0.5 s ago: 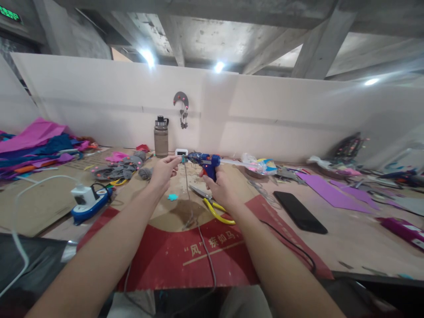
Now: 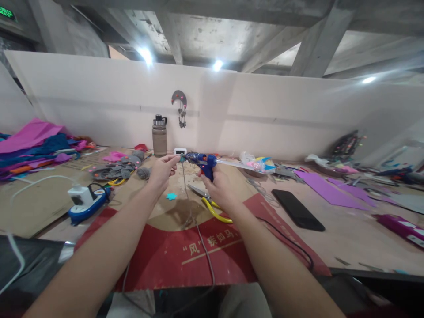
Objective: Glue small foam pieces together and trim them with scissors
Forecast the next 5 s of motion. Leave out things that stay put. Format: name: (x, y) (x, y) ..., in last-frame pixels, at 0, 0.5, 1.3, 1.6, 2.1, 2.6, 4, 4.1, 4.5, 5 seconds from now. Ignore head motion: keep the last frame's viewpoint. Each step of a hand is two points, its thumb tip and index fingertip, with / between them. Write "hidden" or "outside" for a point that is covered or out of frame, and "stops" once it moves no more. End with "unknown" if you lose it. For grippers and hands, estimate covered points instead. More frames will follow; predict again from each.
blue hot glue gun: (206, 163) (205, 163) (206, 163) (206, 163) (206, 163) (222, 170) (228, 183) stops
small teal and grey foam ornament on a cord: (182, 158) (183, 158) (183, 158) (183, 158) (182, 158) (183, 157) (200, 166) (199, 167) (201, 168) (205, 169)
left hand: (183, 158)/(181, 159) (183, 158)/(181, 159) (183, 157)/(181, 157) (182, 158)/(181, 157) (182, 158)/(180, 157) (182, 157)/(181, 157) (199, 164)/(199, 166) (199, 165)/(199, 167) (201, 167)/(201, 169) (203, 170)/(205, 167)
right hand: (204, 175)/(201, 170) (202, 174)/(202, 167) (203, 174)/(202, 168) (202, 174)/(201, 168) (202, 174)/(202, 168) (216, 177)/(219, 175) (204, 166)/(203, 170) (204, 166)/(204, 170) (205, 167)/(206, 170) (209, 167)/(207, 169)

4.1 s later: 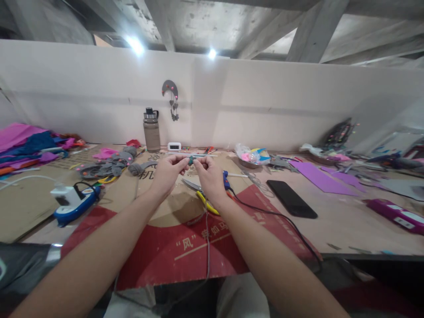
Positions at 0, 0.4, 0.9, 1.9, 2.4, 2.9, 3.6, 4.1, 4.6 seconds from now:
small teal and grey foam ornament on a cord: (191, 161) (192, 162) (197, 163) (179, 183) (185, 174) (188, 172) (196, 166) (194, 169) (193, 171)
left hand: (190, 159)/(190, 161) (192, 161)/(192, 163) (194, 164)/(197, 161) (179, 159)/(179, 166) (179, 158)/(177, 159) (178, 157)/(179, 158) (183, 168)/(187, 170) (193, 165)/(194, 167) (194, 169)/(193, 170)
right hand: (196, 160)/(196, 164) (197, 161)/(198, 164) (201, 160)/(199, 163) (183, 182)/(183, 185) (189, 173)/(189, 176) (192, 170)/(192, 173) (199, 164)/(199, 168) (198, 166)/(197, 169) (196, 170)/(196, 173)

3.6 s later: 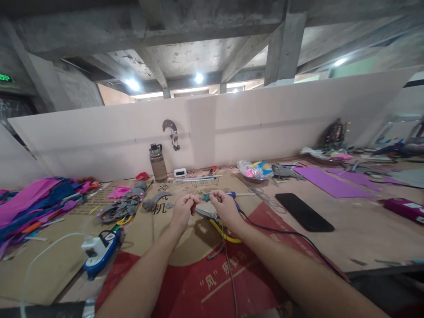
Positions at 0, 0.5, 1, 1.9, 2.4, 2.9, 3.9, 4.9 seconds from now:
small teal and grey foam ornament on a cord: (207, 197) (206, 200) (205, 203) (204, 200) (205, 200) (205, 201) (204, 205) (197, 195)
left hand: (195, 201)/(199, 201) (204, 198)/(205, 198) (206, 201)/(204, 201) (200, 198)/(198, 196) (196, 195)/(197, 195) (192, 191)/(191, 201) (204, 203)/(203, 203) (196, 195)/(195, 195)

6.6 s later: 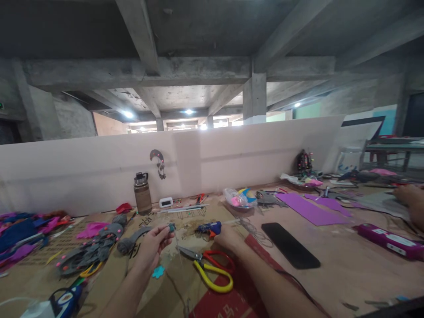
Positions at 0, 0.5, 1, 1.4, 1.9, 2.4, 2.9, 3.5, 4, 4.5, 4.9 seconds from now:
blue hot glue gun: (213, 229) (217, 211) (211, 209) (202, 216) (195, 223) (194, 226) (194, 226) (195, 225) (213, 229) (220, 233) (220, 233)
small teal and grey foam ornament on a cord: (172, 228) (173, 228) (176, 229) (174, 228) (174, 229) (174, 229) (174, 229) (172, 227) (176, 228) (185, 233) (188, 234)
left hand: (170, 229)/(168, 227) (172, 229)/(170, 228) (174, 229)/(173, 230) (174, 228)/(173, 230) (174, 228)/(173, 230) (173, 228)/(173, 230) (173, 228)/(173, 230) (171, 227)/(170, 229) (173, 228)/(173, 229) (183, 235)/(182, 234) (190, 240)/(188, 238)
right hand: (218, 240)/(216, 235) (215, 223)/(213, 216) (208, 220)/(208, 214) (202, 228)/(202, 216) (197, 236)/(194, 223) (197, 238)/(193, 225) (197, 238)/(193, 224) (199, 236)/(196, 224) (218, 227)/(224, 226) (189, 237)/(191, 236) (193, 231)/(193, 234)

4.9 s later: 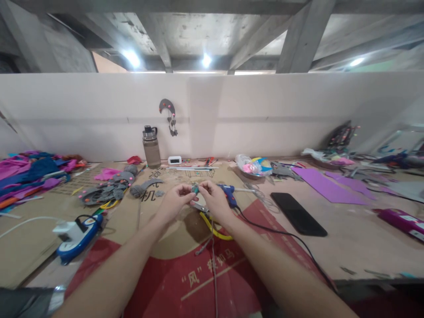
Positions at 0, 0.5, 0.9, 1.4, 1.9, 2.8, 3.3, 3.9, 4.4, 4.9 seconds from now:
small teal and grey foam ornament on a cord: (195, 189) (196, 201) (195, 195) (195, 191) (195, 190) (196, 191) (189, 189) (193, 189) (193, 188) (200, 191)
right hand: (201, 187)/(200, 189) (199, 196)/(197, 200) (200, 193)/(200, 196) (200, 190)/(201, 198) (200, 188)/(201, 199) (199, 188)/(203, 200) (199, 188)/(198, 197) (200, 189)/(200, 192) (201, 186)/(199, 191) (203, 189)/(203, 194)

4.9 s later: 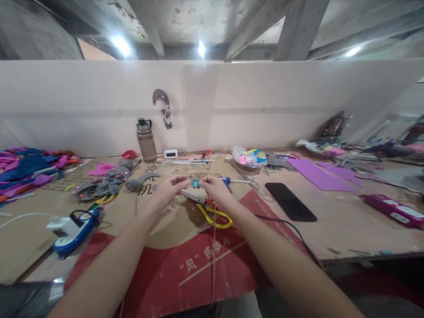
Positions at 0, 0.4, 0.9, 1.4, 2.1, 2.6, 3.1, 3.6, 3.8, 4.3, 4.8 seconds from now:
small teal and grey foam ornament on a cord: (195, 184) (192, 192) (193, 193) (193, 199) (188, 199) (186, 196) (190, 190) (184, 195) (185, 197) (181, 199) (182, 201)
left hand: (190, 182)/(189, 178) (188, 182)/(186, 186) (191, 184)/(191, 188) (191, 185)/(192, 189) (187, 182)/(188, 187) (185, 179)/(185, 185) (186, 179)/(189, 184) (181, 183)/(180, 186) (183, 186)/(181, 189) (179, 189)/(177, 192) (189, 184)/(187, 187)
right hand: (199, 181)/(199, 186) (197, 191)/(197, 185) (198, 189)/(196, 192) (198, 193)/(195, 188) (191, 204)/(191, 193) (197, 196)/(193, 198) (191, 194)/(195, 191) (204, 191)/(197, 185) (211, 186)/(205, 184) (200, 191)/(193, 191) (193, 186)/(191, 183)

